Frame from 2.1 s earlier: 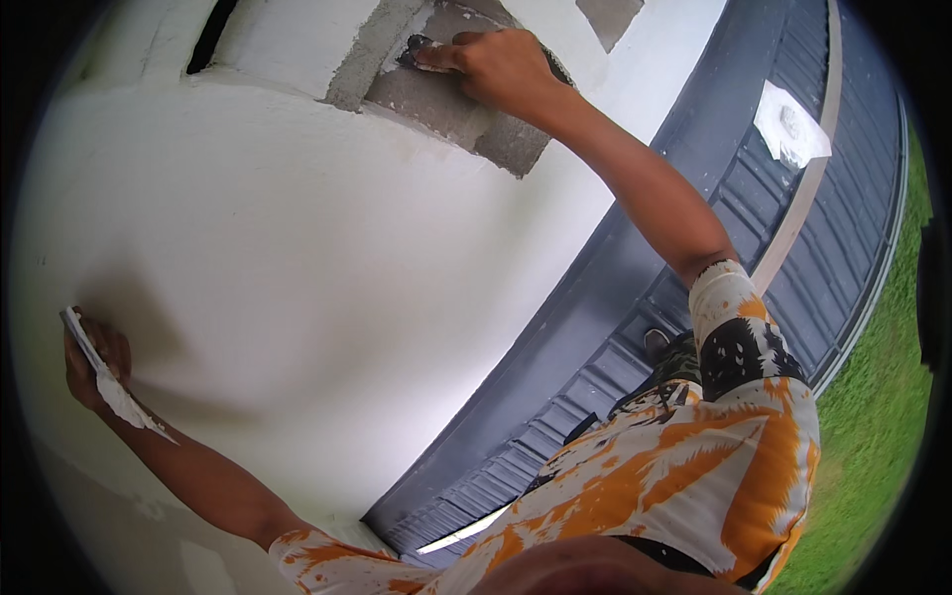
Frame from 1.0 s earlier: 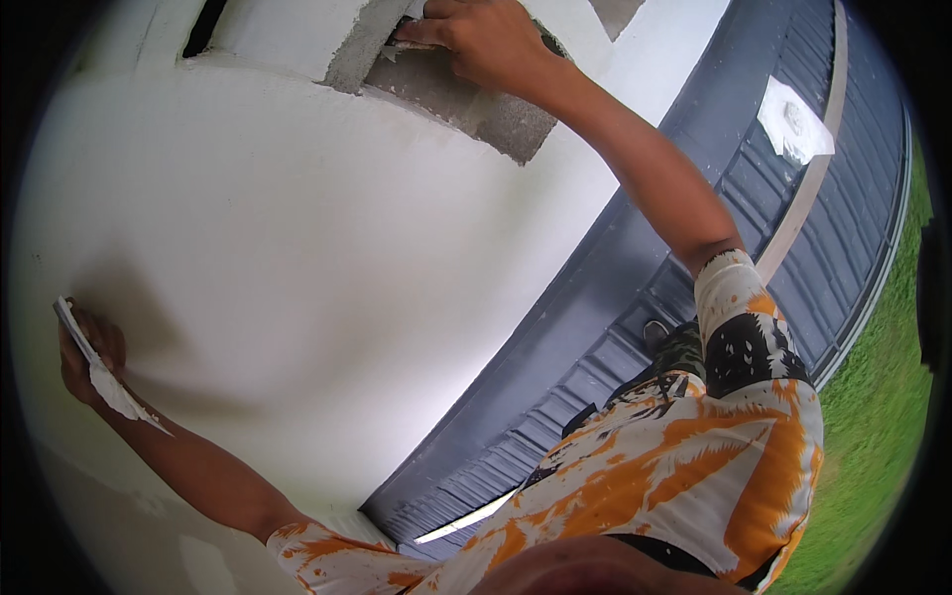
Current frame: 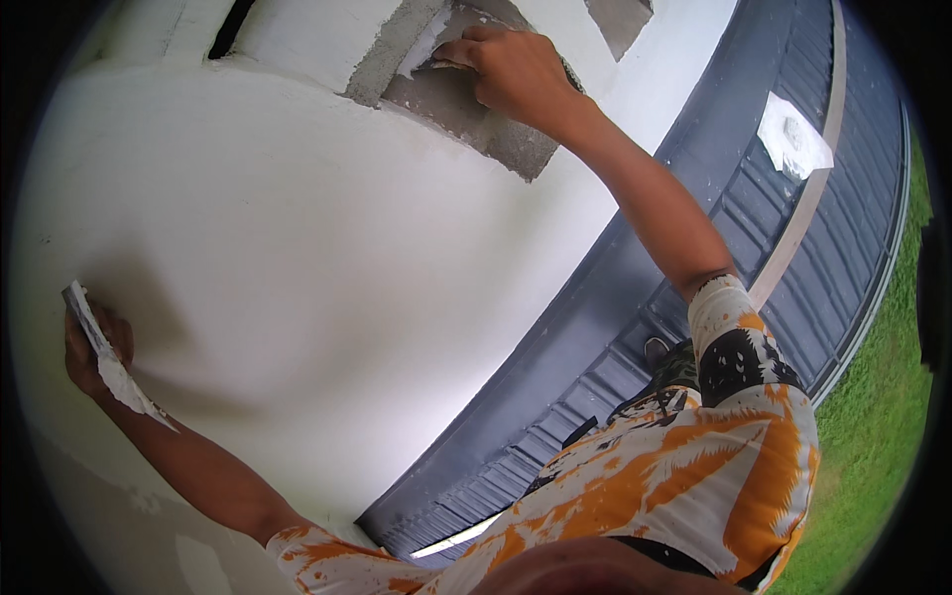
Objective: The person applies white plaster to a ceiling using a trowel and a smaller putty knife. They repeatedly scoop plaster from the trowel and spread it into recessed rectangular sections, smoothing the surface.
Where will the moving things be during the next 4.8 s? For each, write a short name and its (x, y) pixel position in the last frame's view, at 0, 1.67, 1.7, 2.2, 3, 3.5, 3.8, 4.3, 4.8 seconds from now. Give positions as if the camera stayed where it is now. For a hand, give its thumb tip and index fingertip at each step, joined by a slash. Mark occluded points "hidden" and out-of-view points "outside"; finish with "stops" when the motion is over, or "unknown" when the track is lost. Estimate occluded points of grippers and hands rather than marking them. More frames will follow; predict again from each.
flat metal plaster trowel: (113, 361) (544, 177) (538, 174) (478, 178) (502, 159) (509, 168) (524, 167) (560, 158) (522, 178)
small putty knife: (442, 61) hidden hidden (602, 131) (635, 69) (612, 64) (632, 125) (631, 91) (701, 150)
left hand: (71, 330)/(85, 291) (460, 215)/(441, 162) (455, 220)/(439, 167) (411, 219)/(395, 186) (432, 180)/(436, 147) (446, 181)/(456, 151) (456, 181)/(461, 152) (495, 174)/(500, 138) (455, 187)/(455, 166)
right hand: (471, 65)/(439, 51) (589, 169)/(563, 161) (587, 167)/(564, 160) (626, 130)/(594, 134) (685, 101)/(622, 65) (669, 81)/(612, 46) (681, 92)/(630, 107) (661, 73)/(674, 96) (767, 128)/(713, 147)

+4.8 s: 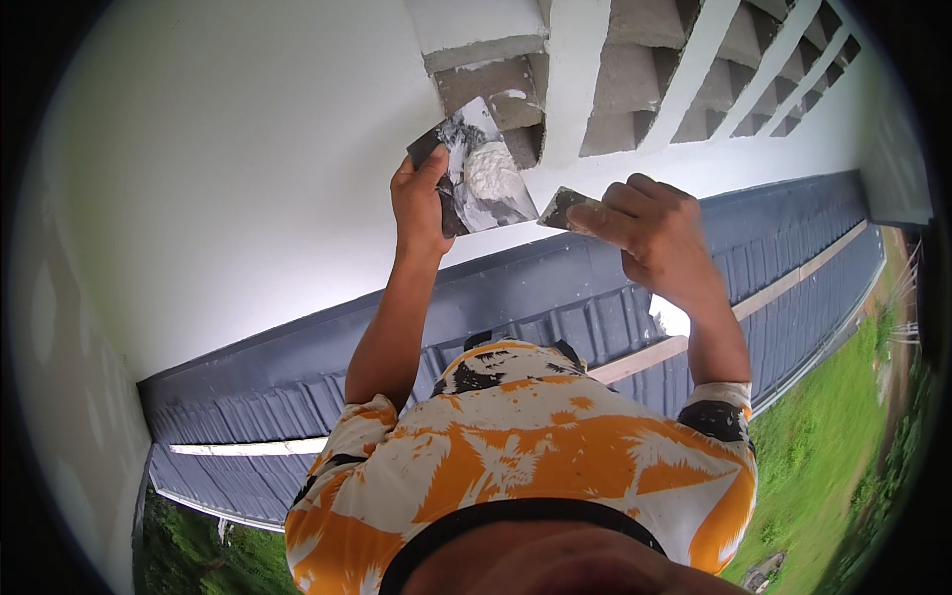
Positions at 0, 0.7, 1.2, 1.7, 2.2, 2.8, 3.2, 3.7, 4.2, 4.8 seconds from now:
flat metal plaster trowel: (478, 171) (302, 103) (151, 102) (157, 75) (156, 72) (161, 77) stops
small putty knife: (573, 213) (523, 150) (427, 80) (463, 60) (457, 54) (452, 75) (458, 65) (458, 68) stops
left hand: (443, 148)/(450, 138) (250, 78)/(271, 57) (144, 78)/(160, 67) (171, 22)/(170, 42) (177, 16)/(172, 37) (182, 19)/(177, 39) (187, 14)/(177, 34) (191, 14)/(185, 35) (188, 14)/(181, 34) (179, 22)/(177, 36)
right hand: (616, 227)/(578, 213) (531, 152)/(520, 152) (435, 97)/(425, 80) (466, 86)/(471, 72) (463, 76)/(467, 66) (463, 88)/(470, 85) (466, 82)/(471, 75) (474, 73)/(481, 68) (469, 87)/(480, 90) (471, 87)/(478, 82)

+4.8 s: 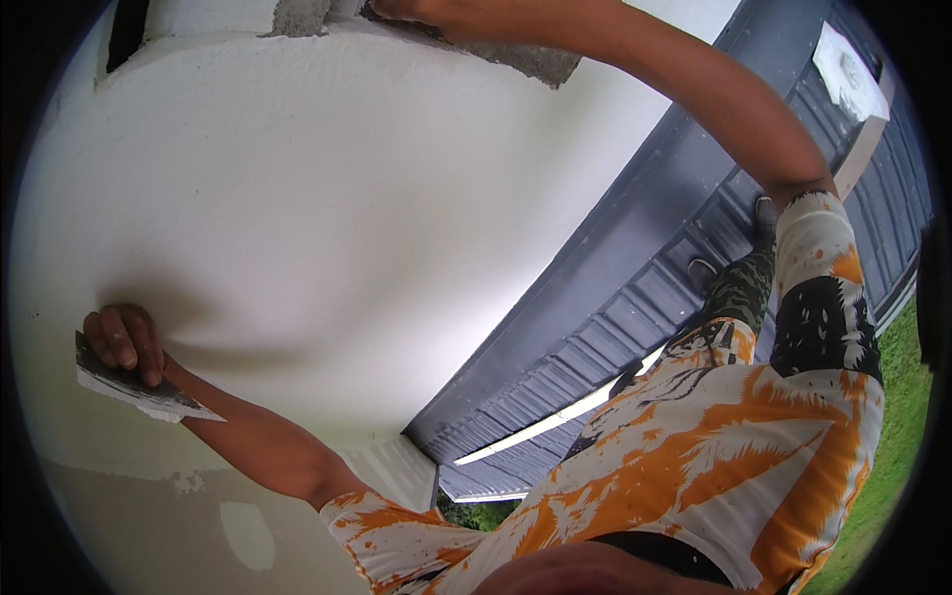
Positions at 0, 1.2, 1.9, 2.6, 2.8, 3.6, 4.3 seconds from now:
flat metal plaster trowel: (140, 390) (150, 380) (157, 380) (158, 360) (151, 358) (159, 354) (156, 346)
small putty knife: (370, 9) (393, 12) (388, 11) (485, 47) (474, 26) (479, 34) outside
left hand: (98, 373)/(115, 361) (126, 367)/(124, 349) (126, 366)/(131, 349) (112, 337)/(131, 330) (104, 333)/(124, 325) (110, 326)/(127, 317) (104, 324)/(122, 315)
right hand: outside (437, 11)/(412, 11) (434, 10)/(403, 10) (524, 50)/(487, 45) (527, 40)/(486, 32) (532, 38)/(484, 36) outside

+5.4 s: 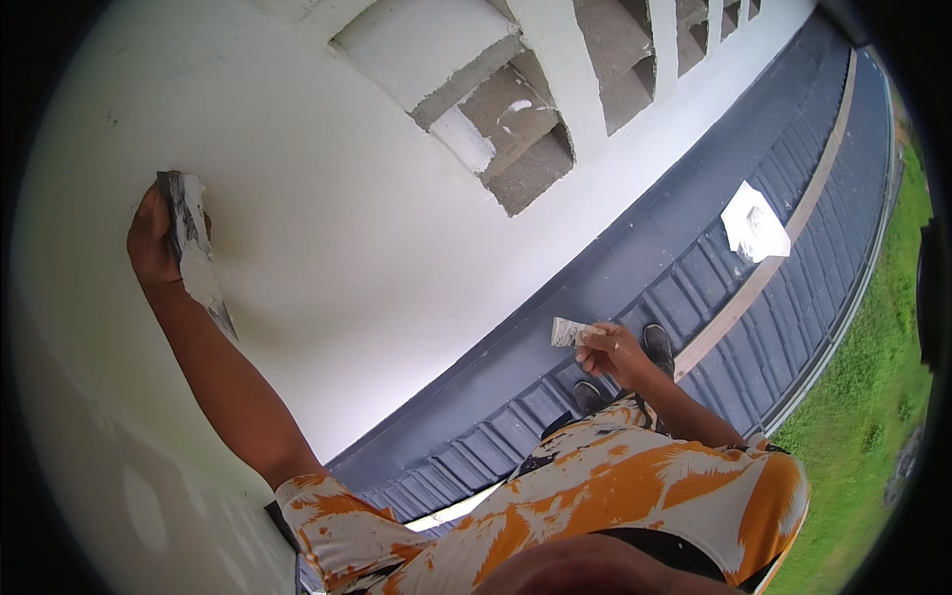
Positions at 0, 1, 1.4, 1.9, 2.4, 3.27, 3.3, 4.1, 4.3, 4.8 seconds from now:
flat metal plaster trowel: (193, 250) (443, 305) (435, 295) (446, 281) (457, 290) (463, 292) (468, 288) (481, 395) (484, 425) (498, 438)
small putty knife: (579, 333) (513, 282) (525, 254) (515, 246) (559, 252) (552, 251) (542, 247) (488, 127) (481, 110) (505, 155)
left hand: (150, 189)/(174, 175) (393, 311)/(389, 297) (389, 297)/(384, 286) (403, 300)/(402, 277) (417, 309)/(412, 291) (420, 293)/(426, 285) (422, 291)/(428, 283) (455, 400)/(452, 393) (461, 429)/(459, 422) (476, 444)/(474, 437)
right hand: (588, 334)/(577, 335) (558, 270)/(520, 287) (576, 236)/(536, 257) (544, 255)/(511, 246) (579, 226)/(584, 249) (606, 238)/(561, 255) (600, 236)/(554, 250) (518, 143)/(487, 131) (510, 131)/(481, 111) (534, 169)/(498, 155)

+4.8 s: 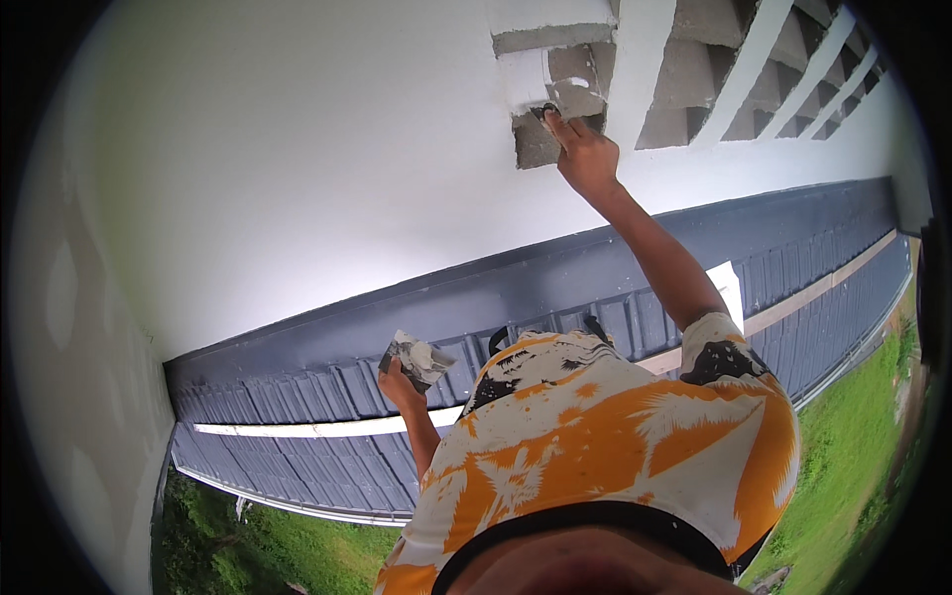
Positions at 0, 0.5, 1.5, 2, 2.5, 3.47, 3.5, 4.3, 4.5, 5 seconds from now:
flat metal plaster trowel: (416, 361) (419, 358) (406, 354) (408, 346) (404, 346) (416, 340) (416, 340) (415, 360) (413, 346) (403, 361)
small putty knife: (549, 115) (527, 103) (561, 105) (556, 85) (561, 65) (553, 64) (551, 68) (551, 117) (538, 55) (543, 63)
left hand: (394, 358)/(395, 351) (397, 355)/(398, 348) (385, 353)/(387, 345) (386, 342)/(387, 332) (380, 343)/(382, 333) (390, 338)/(392, 329) (390, 335)/(392, 325) (390, 352)/(392, 343) (388, 341)/(391, 331) (382, 351)/(386, 342)
right hand: (567, 138)/(544, 111) (544, 128)/(526, 102) (576, 137)/(560, 110) (578, 116)/(556, 85) (578, 97)/(566, 61) (571, 101)/(552, 68) (569, 97)/(548, 65) (573, 145)/(551, 115) (557, 81)/(535, 49) (563, 95)/(543, 66)

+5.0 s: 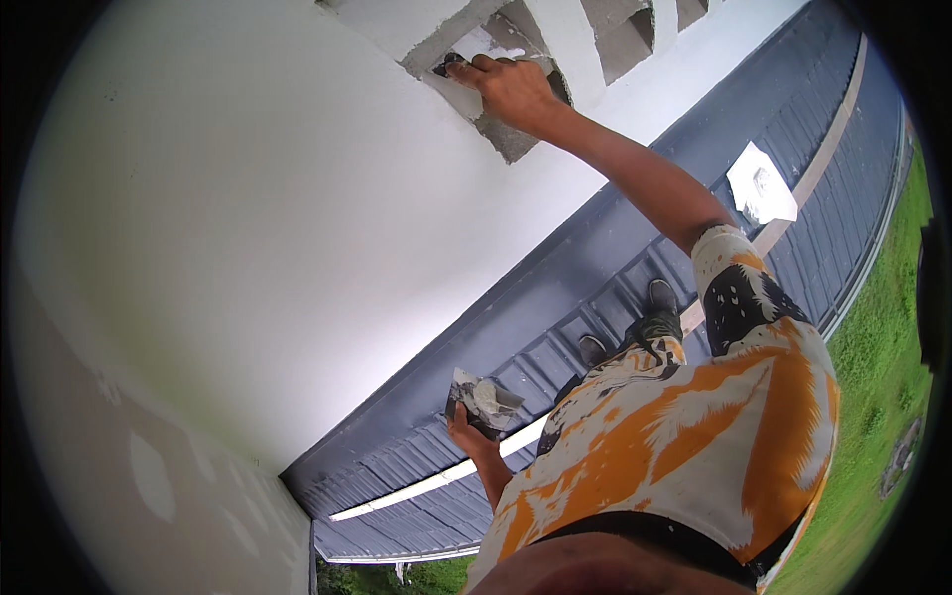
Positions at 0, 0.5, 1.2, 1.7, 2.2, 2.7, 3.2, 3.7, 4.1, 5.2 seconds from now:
flat metal plaster trowel: (483, 405) (477, 407) (481, 403) (489, 399) (490, 394) (495, 393) (498, 391) (494, 392) stops
small putty knife: (452, 67) (492, 94) (503, 89) (533, 110) (512, 40) (508, 27) (500, 29) (542, 61) (539, 104) (519, 119)
left hand: (460, 404)/(461, 394) (455, 406)/(455, 396) (458, 401)/(458, 391) (467, 400)/(468, 389) (467, 396)/(468, 385) (474, 394)/(474, 384) (476, 391)/(477, 382) (472, 393)/(473, 383) (471, 393)/(472, 383) (464, 391)/(464, 382)
right hand: (492, 84)/(454, 69) (527, 112)/(493, 95) (538, 106)/(503, 90) (567, 112)/(530, 104) (537, 64)/(516, 40) (530, 47)/(508, 28) (532, 47)/(499, 30) (574, 81)/(546, 64) (569, 112)/(539, 100) (535, 147)/(522, 122)

